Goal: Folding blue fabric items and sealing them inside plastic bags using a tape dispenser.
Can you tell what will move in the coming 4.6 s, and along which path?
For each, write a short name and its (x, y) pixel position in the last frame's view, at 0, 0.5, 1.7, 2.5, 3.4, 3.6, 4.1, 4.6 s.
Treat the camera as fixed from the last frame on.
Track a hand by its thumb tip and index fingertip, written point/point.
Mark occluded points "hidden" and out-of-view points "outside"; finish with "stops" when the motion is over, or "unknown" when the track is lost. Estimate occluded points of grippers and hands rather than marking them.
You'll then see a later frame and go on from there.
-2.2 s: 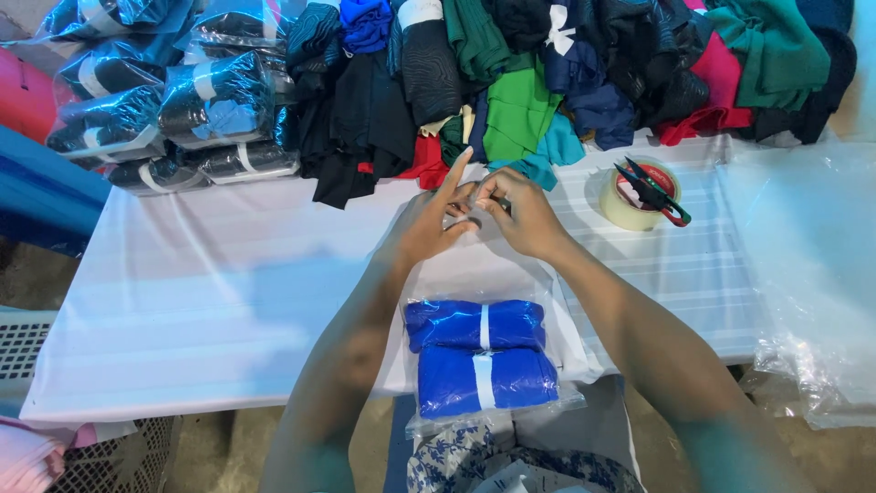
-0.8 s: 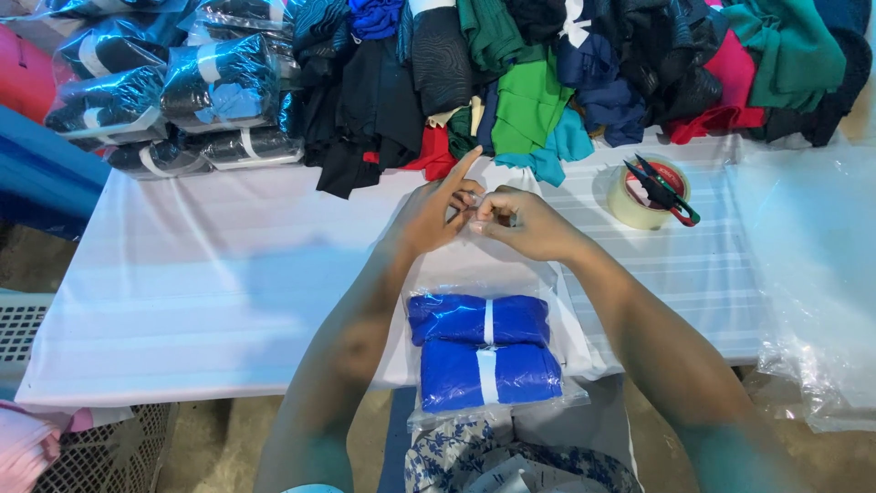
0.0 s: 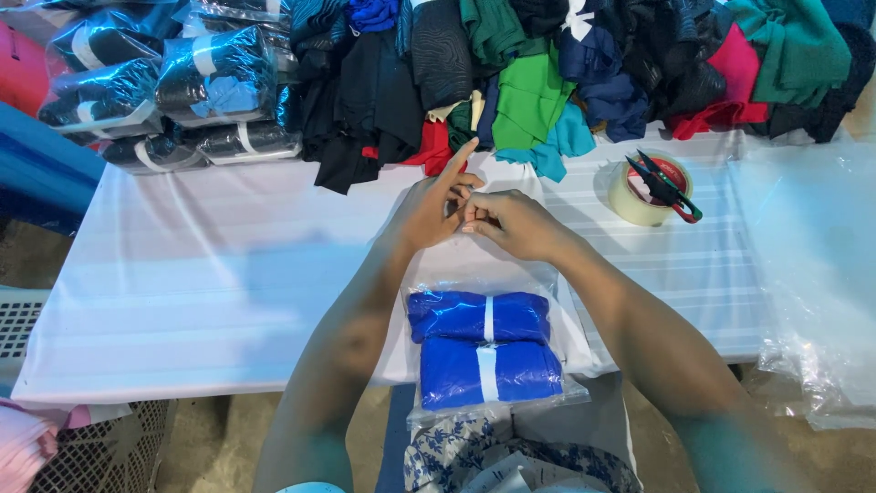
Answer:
black thread snips: (664, 186) (664, 186) (664, 186) (664, 186) (664, 186) (664, 186) (664, 186) (633, 158)
left hand: (469, 209)/(475, 140) (470, 215)/(476, 142) (443, 186)/(463, 159) (448, 223)/(454, 217) (440, 207)/(446, 190) (432, 216)/(439, 192) (434, 220)/(441, 205) (446, 198)/(460, 185)
right hand: (474, 229)/(473, 229) (468, 231)/(471, 227) (466, 216)/(475, 209) (481, 223)/(477, 214) (504, 205)/(500, 193) (508, 205)/(506, 196) (506, 210)/(499, 201) (595, 176)/(662, 134)

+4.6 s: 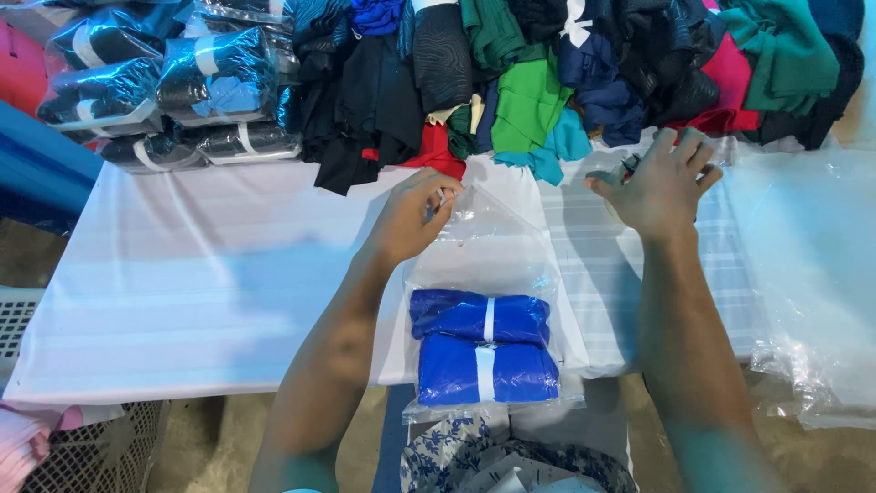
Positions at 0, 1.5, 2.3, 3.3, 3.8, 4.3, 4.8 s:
roll of clear tape: hidden (499, 195) (492, 206) (504, 231) (500, 239) (505, 250) (503, 253)
black thread snips: (631, 166) (538, 195) (567, 190) (557, 198) (552, 219) (563, 209) (558, 211)
left hand: (448, 202)/(462, 190) (510, 242)/(480, 150) (498, 229)/(476, 169) (509, 255)/(499, 189) (508, 245)/(491, 163) (521, 256)/(495, 160) (521, 263)/(491, 156)
right hand: (593, 182)/(659, 143) (496, 222)/(535, 193) (512, 188)/(557, 203) (512, 186)/(547, 200) (505, 190)/(544, 224) (512, 184)/(557, 215) (505, 189)/(550, 217)

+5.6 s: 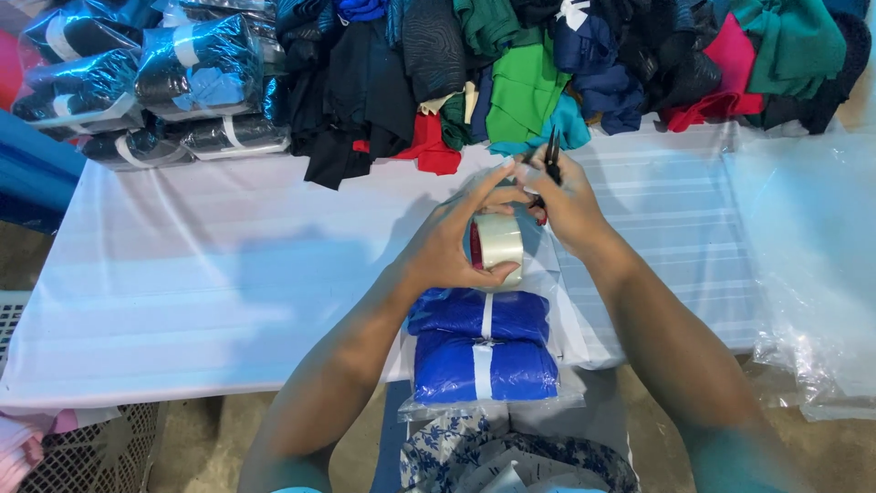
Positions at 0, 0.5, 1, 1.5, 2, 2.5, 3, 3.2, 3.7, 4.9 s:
roll of clear tape: (497, 249) (487, 241) (487, 243) (483, 244) (483, 243) (482, 243) (481, 244) (479, 244) (479, 244) (473, 240)
black thread snips: (550, 170) (553, 188) (556, 204) (528, 197) (528, 193) (525, 194) (528, 194) (527, 195) (524, 199) (548, 173)
left hand: (520, 270)/(512, 164) (515, 258)/(515, 179) (512, 254)/(512, 180) (509, 256)/(506, 183) (509, 255)/(507, 181) (508, 253)/(504, 181) (509, 257)/(504, 181) (506, 257)/(502, 179) (505, 258)/(500, 180) (500, 235)/(452, 127)
right hand: (519, 166)/(536, 175) (560, 174)/(555, 163) (545, 209)/(543, 198) (528, 205)/(529, 177) (519, 201)/(537, 169) (516, 200)/(543, 173) (515, 198)/(551, 173) (518, 202)/(548, 173) (509, 205)/(533, 176) (514, 226)/(542, 195)

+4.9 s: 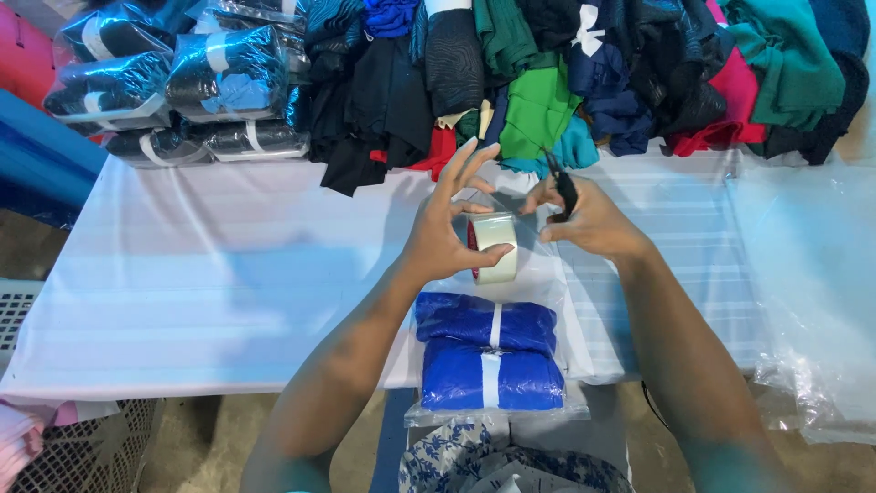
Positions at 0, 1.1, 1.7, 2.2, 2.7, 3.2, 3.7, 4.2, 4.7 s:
roll of clear tape: (491, 248) (651, 194) (663, 192) stops
black thread snips: (563, 188) (648, 171) (657, 184) stops
left hand: (516, 245)/(476, 139) (474, 222)/(461, 158) (450, 217)/(453, 175) (457, 219)/(449, 176) (455, 220)/(459, 189) (457, 226)/(466, 199) (454, 229)/(470, 200) (458, 229)/(471, 206) (461, 228)/(469, 210)
right hand: (527, 238)/(555, 209) (612, 186)/(678, 167) (508, 231)/(505, 235) (509, 213)/(503, 196) (509, 219)/(501, 217) (507, 223)/(505, 222) (506, 223)/(498, 216) (502, 236)/(506, 235) (499, 252)/(498, 244)

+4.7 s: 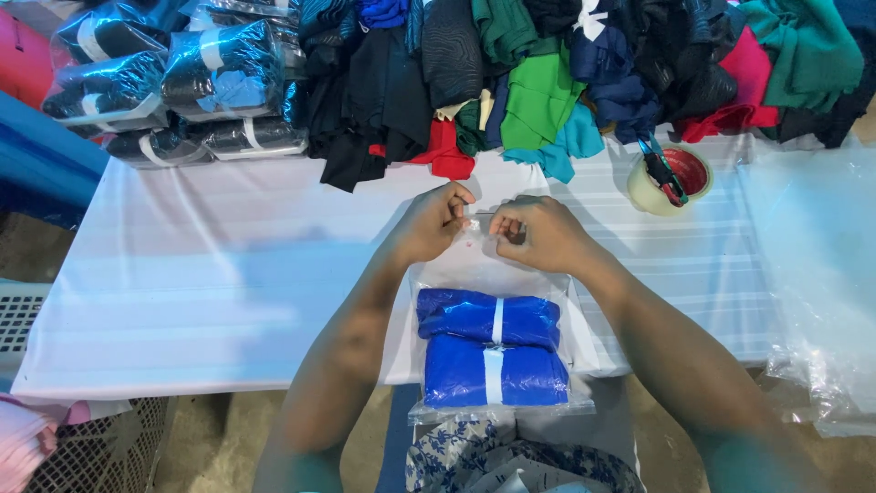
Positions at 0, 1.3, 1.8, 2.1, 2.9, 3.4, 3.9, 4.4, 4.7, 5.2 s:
left hand: (462, 222)/(470, 204) (460, 209)/(471, 188) (464, 211)/(471, 187) (465, 214)/(472, 191) (465, 220)/(477, 195) (461, 210)/(473, 184) (461, 202)/(474, 178) (460, 205)/(468, 180) (461, 210)/(471, 185) (456, 225)/(477, 196)
right hand: (500, 246)/(499, 238) (503, 202)/(493, 194) (499, 203)/(496, 199) (500, 203)/(496, 200) (501, 209)/(492, 207) (501, 209)/(495, 206) (497, 195)/(492, 194) (504, 203)/(495, 191) (503, 204)/(495, 203) (497, 223)/(496, 227)

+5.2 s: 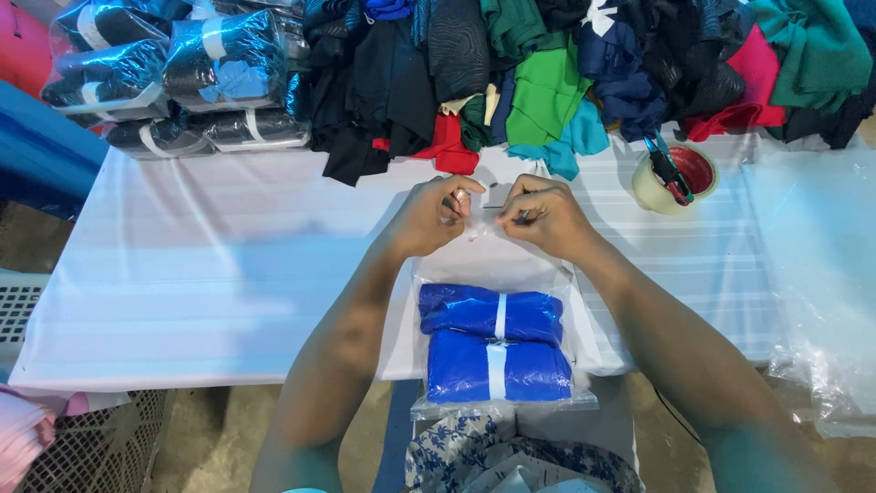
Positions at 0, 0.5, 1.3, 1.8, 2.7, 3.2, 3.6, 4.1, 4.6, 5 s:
left hand: (459, 221)/(481, 193) (463, 218)/(484, 205) (470, 225)/(481, 212) (458, 212)/(464, 197) (468, 227)/(476, 194) (484, 238)/(501, 191) (488, 238)/(504, 164) (493, 239)/(510, 170) (495, 239)/(515, 170) (488, 238)/(503, 162)
right hand: (501, 220)/(500, 223) (505, 229)/(500, 226) (502, 236)/(495, 232) (495, 234)/(498, 232) (496, 230)/(499, 231) (494, 254)/(499, 224) (507, 201)/(497, 191) (515, 197)/(507, 198) (514, 197)/(507, 199) (516, 207)/(514, 211)

